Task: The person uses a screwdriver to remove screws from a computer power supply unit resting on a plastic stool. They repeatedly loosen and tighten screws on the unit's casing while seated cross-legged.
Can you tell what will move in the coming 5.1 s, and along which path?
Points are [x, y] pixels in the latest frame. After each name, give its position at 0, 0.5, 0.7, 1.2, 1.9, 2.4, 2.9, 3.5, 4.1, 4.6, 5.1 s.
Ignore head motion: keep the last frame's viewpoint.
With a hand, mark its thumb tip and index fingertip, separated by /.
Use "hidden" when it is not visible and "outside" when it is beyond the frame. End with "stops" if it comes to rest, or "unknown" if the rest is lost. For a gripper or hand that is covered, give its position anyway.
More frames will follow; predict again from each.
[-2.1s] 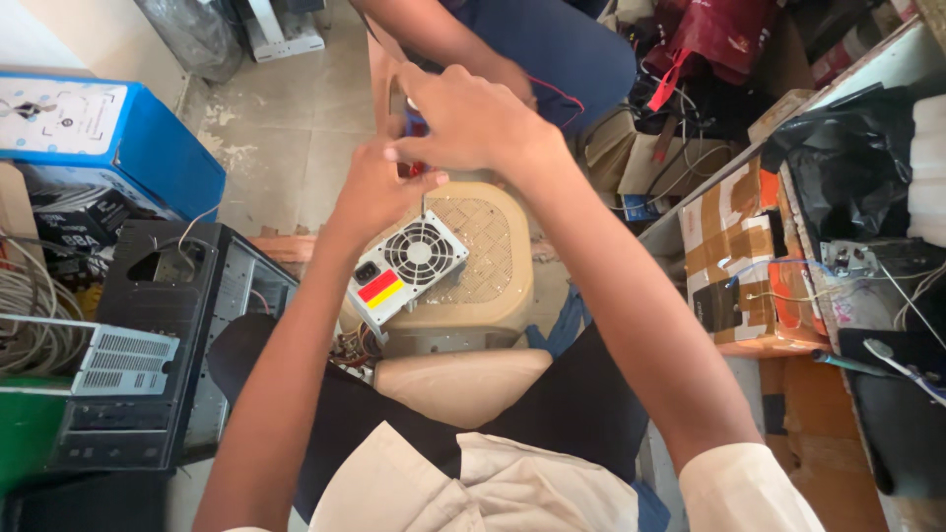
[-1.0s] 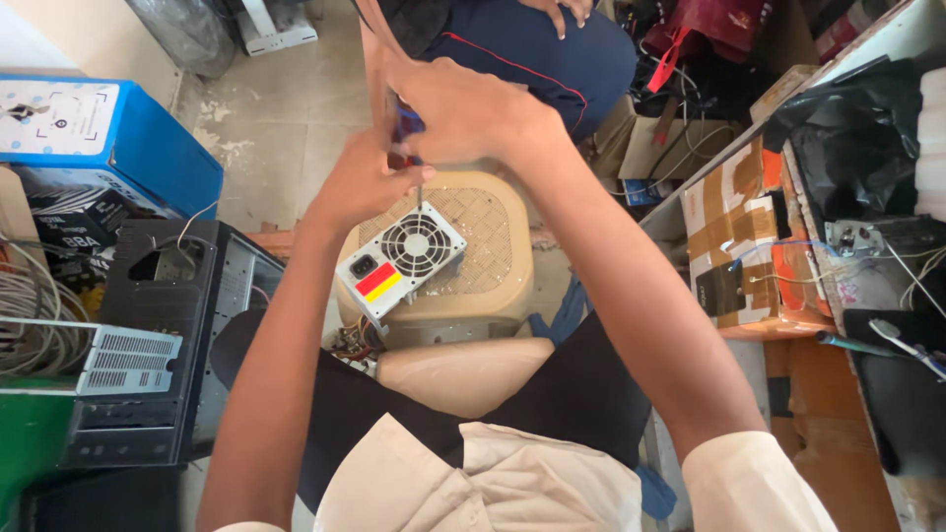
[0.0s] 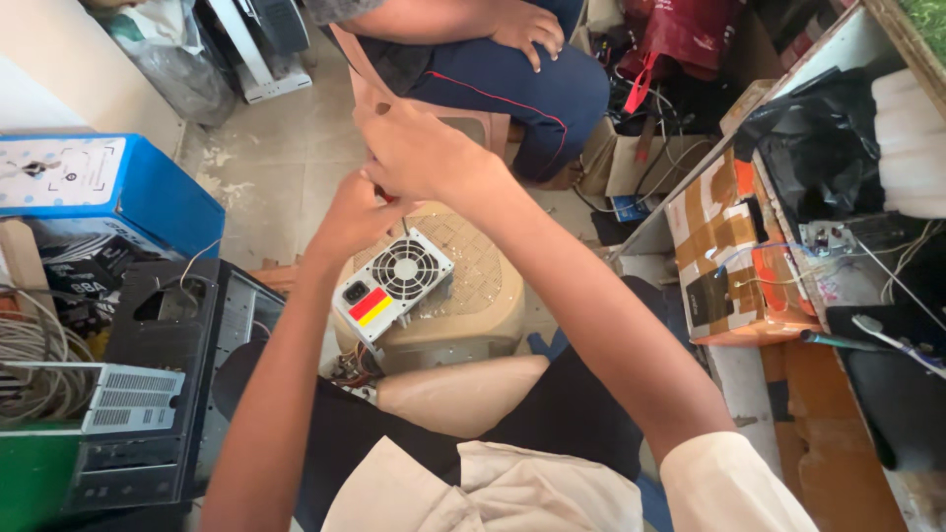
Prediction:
blue and red handled screwdriver: [390, 197] [394, 201] [390, 195] [398, 188] [402, 186] [391, 196] [390, 195] [375, 191] [359, 187] [235, 296] [244, 359]
left hand: [418, 202]/[410, 185] [417, 209]/[400, 183] [409, 212]/[406, 183] [419, 203]/[414, 177] [421, 204]/[387, 145] [416, 206]/[397, 196] [423, 207]/[403, 182] [404, 200]/[376, 187] [384, 193]/[368, 182] [240, 291]/[233, 285] [227, 358]/[241, 352]
right hand: [369, 169]/[366, 94] [371, 176]/[380, 134] [389, 199]/[377, 163] [395, 175]/[392, 141] [409, 181]/[389, 147] [364, 175]/[389, 130] [372, 179]/[390, 147] [402, 177]/[412, 168] [412, 244]/[413, 236] stops

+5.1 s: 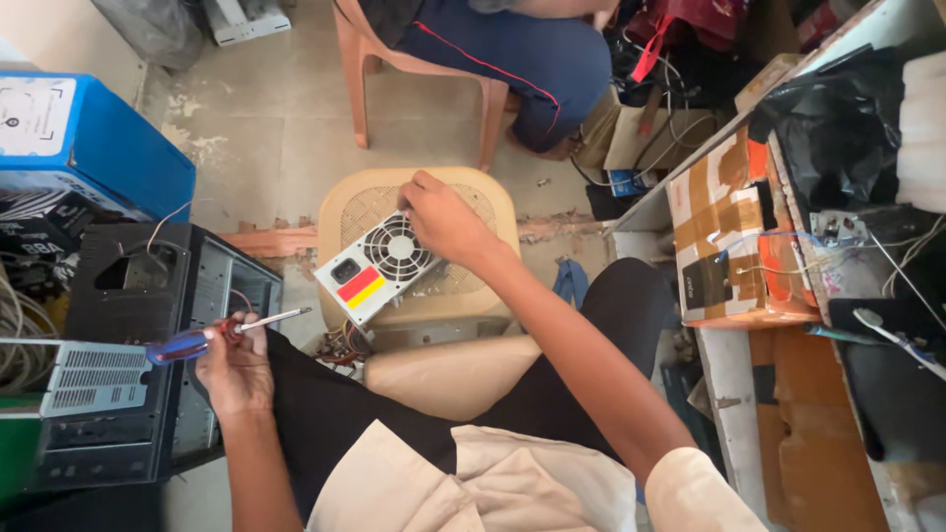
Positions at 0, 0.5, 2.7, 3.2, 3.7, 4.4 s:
blue and red handled screwdriver: [226, 332] [231, 332] [231, 333] [197, 333] [513, 363] [511, 241]
left hand: [207, 332]/[222, 325] [215, 330]/[229, 326] [212, 327]/[227, 325] [173, 332]/[192, 318] [535, 392]/[527, 356] [471, 367]/[467, 356]

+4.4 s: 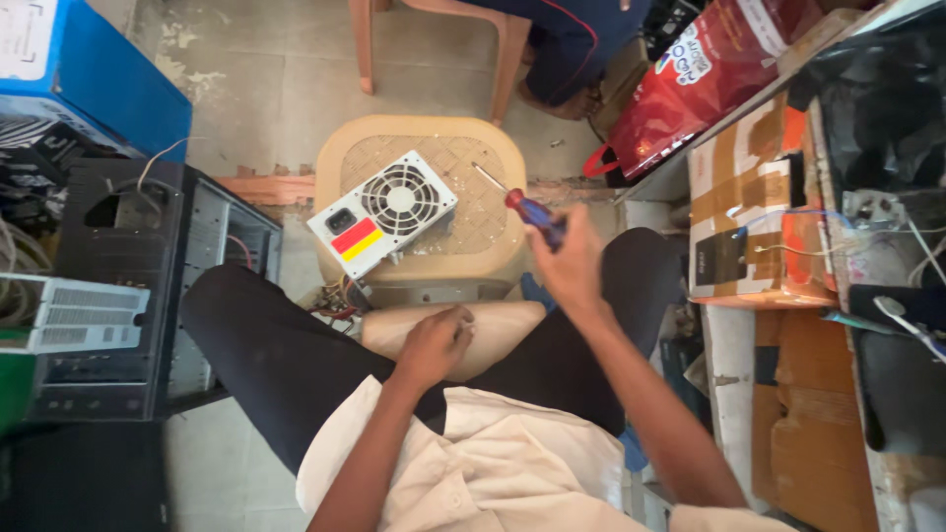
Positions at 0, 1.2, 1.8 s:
blue and red handled screwdriver: [519, 202] [471, 209] [471, 209]
computer power supply with fan grille: [381, 214] [372, 204] [399, 229]
left hand: [469, 332]/[465, 320] [372, 228]/[361, 153] [383, 182]/[382, 140]
right hand: [529, 228]/[556, 218] [428, 236]/[439, 218] [435, 251]/[446, 247]

